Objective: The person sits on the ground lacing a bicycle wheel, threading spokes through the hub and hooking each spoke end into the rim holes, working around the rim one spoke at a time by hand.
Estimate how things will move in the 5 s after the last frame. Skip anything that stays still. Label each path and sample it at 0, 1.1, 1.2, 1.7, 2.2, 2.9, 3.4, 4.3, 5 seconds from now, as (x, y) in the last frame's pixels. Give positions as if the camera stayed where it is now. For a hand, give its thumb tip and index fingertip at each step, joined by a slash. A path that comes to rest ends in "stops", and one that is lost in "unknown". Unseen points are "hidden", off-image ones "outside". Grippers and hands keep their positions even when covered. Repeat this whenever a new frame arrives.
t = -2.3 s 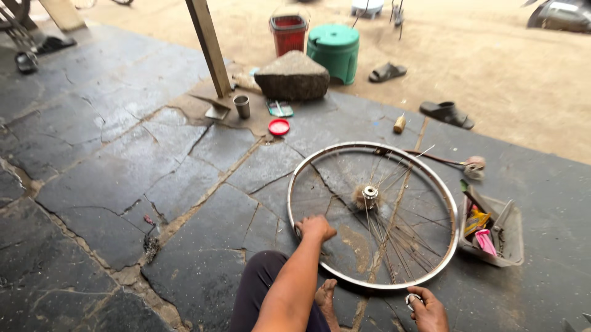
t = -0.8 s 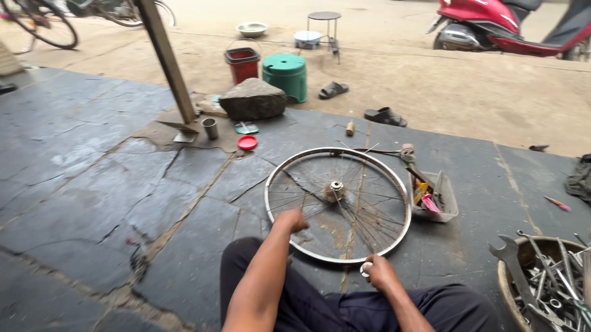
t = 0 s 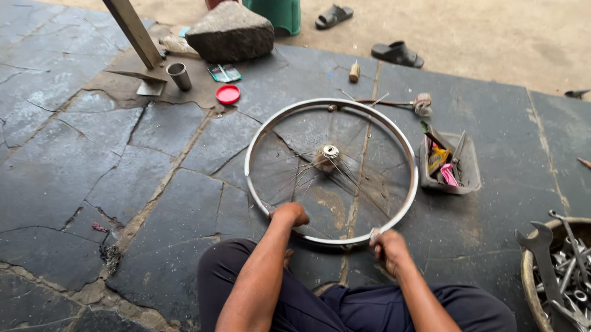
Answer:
small round metal spoke key: (375, 235) (345, 226) (344, 227) (341, 234) (338, 243) (338, 245) (341, 241) stops
left hand: (306, 221)/(298, 215) (315, 200)/(304, 194) (325, 206)/(308, 198) (330, 207)/(316, 206) (331, 211)/(318, 208) stops
right hand: (372, 233)/(370, 233) (341, 224)/(345, 220) (339, 225)/(344, 222) (341, 224)/(340, 223) (337, 240)/(334, 240) (337, 242)/(335, 239) (337, 232)/(337, 238) (338, 243)/(333, 241) (337, 240)/(330, 231)

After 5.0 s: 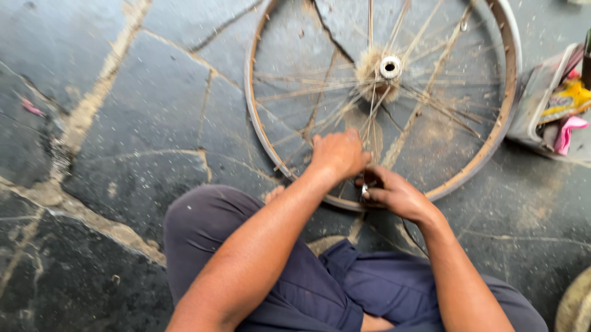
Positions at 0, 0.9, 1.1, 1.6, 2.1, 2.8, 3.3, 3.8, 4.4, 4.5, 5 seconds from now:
spoked metal bicycle wheel: (384, 74) (381, 77) (379, 79) (368, 80) stops
small round metal spoke key: (366, 191) (356, 184) hidden hidden hidden (363, 173) (362, 174) (361, 175) (352, 178) (351, 180) (358, 191)
left hand: (367, 156)/(350, 142) (364, 151)/(347, 133) (361, 151)/(344, 133) (352, 150)/(340, 134) (350, 144)/(342, 133) (348, 140)/(333, 130) (352, 140)/(335, 131) (351, 142)/(333, 134) (351, 141)/(331, 134) (350, 140)/(331, 134) (349, 132)/(331, 128)
right hand: (365, 192)/(357, 175) (353, 184)/(364, 176) (349, 182)/(362, 174) (349, 168)/(345, 169) (351, 180)/(353, 175) (359, 170)/(360, 163) (372, 168)/(368, 164) (357, 168)/(356, 160) (350, 173)/(349, 167) (345, 176)/(345, 171) (351, 182)/(351, 181)

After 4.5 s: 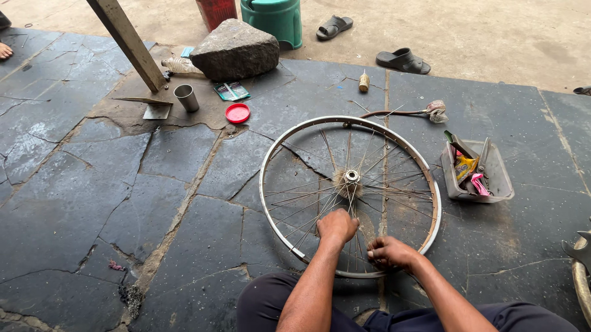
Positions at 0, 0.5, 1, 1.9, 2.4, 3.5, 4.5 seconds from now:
small round metal spoke key: (371, 255) (381, 263) (379, 266) (377, 265) (376, 264) hidden (374, 249)
left hand: (357, 221)/(343, 223) (354, 215)/(342, 219) (355, 216)/(341, 219) (353, 215)/(342, 218) (352, 213)/(340, 216) (381, 226)/(365, 228) (372, 212)/(370, 224)
right hand: (365, 252)/(364, 251) (372, 256)/(372, 258) (377, 260)/(371, 261) (374, 260)/(377, 254) (361, 255)/(365, 258) (359, 238)/(359, 233) (373, 246)/(369, 240)

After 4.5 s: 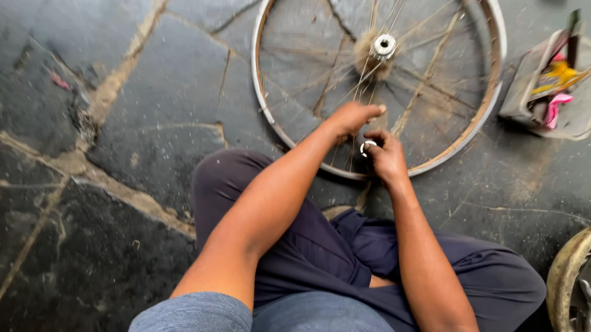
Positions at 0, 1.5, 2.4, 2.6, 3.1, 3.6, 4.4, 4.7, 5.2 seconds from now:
small round metal spoke key: (368, 148) (358, 164) (352, 158) (349, 160) stops
left hand: (385, 106)/(375, 118) (386, 98)/(370, 114) (399, 104)/(376, 114) (399, 105)/(376, 113) (397, 105)/(376, 115) (398, 109)/(377, 118) stops
right hand: (367, 146)/(365, 137) (364, 158)/(362, 149) (354, 155)/(355, 145) (353, 155)/(349, 149) (349, 159)/(354, 155) (340, 157)/(351, 153) (344, 154)/(346, 155) (349, 157)/(347, 149) (347, 156)/(347, 148)

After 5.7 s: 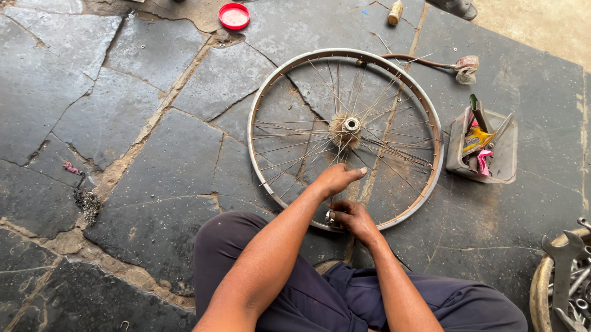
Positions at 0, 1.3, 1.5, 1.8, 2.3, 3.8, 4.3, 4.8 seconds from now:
small round metal spoke key: (330, 218) (330, 215) (329, 215) (328, 214) (325, 213) (327, 212) (346, 216) hidden
left hand: (365, 171)/(346, 175) (363, 169)/(348, 175) (362, 169)/(347, 174) (362, 168)/(345, 173) (361, 167)/(345, 174) (358, 171)/(336, 166) (358, 173)/(337, 166) (361, 177)/(340, 168)
right hand: (331, 213)/(330, 206) (331, 212)/(329, 205) (331, 212)/(330, 205) (329, 212)/(329, 204) (323, 212)/(331, 208) (319, 214)/(332, 210) (339, 216)/(353, 205) (334, 215)/(347, 215)

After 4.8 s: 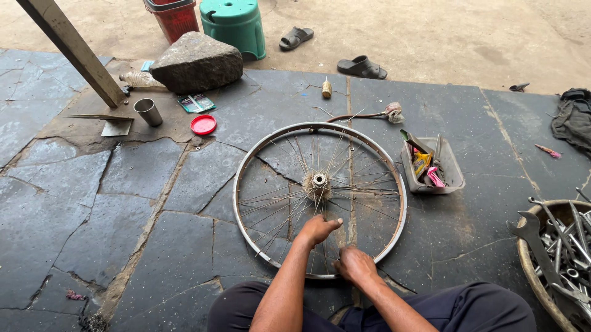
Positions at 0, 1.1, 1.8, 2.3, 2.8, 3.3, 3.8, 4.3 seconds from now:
spoked metal bicycle wheel: (319, 187) (320, 189) (323, 191) (325, 189) (324, 189) (329, 190) (334, 193) (336, 193)
small round metal spoke key: hidden (344, 255) (349, 265) (343, 264) (346, 260) (342, 252) (355, 250) (356, 252)
left hand: (343, 221)/(325, 219) (339, 214)/(329, 225) (342, 212)/(333, 225) (344, 214)/(334, 224) (345, 220)/(334, 227) (313, 226)/(293, 221) (309, 256)/(291, 245) (316, 252)/(294, 244)
right hand: (333, 263)/(345, 260) (339, 262)/(343, 263) (338, 260)/(341, 261) (340, 269)/(349, 267) (342, 264)/(350, 261) (339, 253)/(347, 254) (353, 248)/(356, 251) (354, 247)/(357, 251)

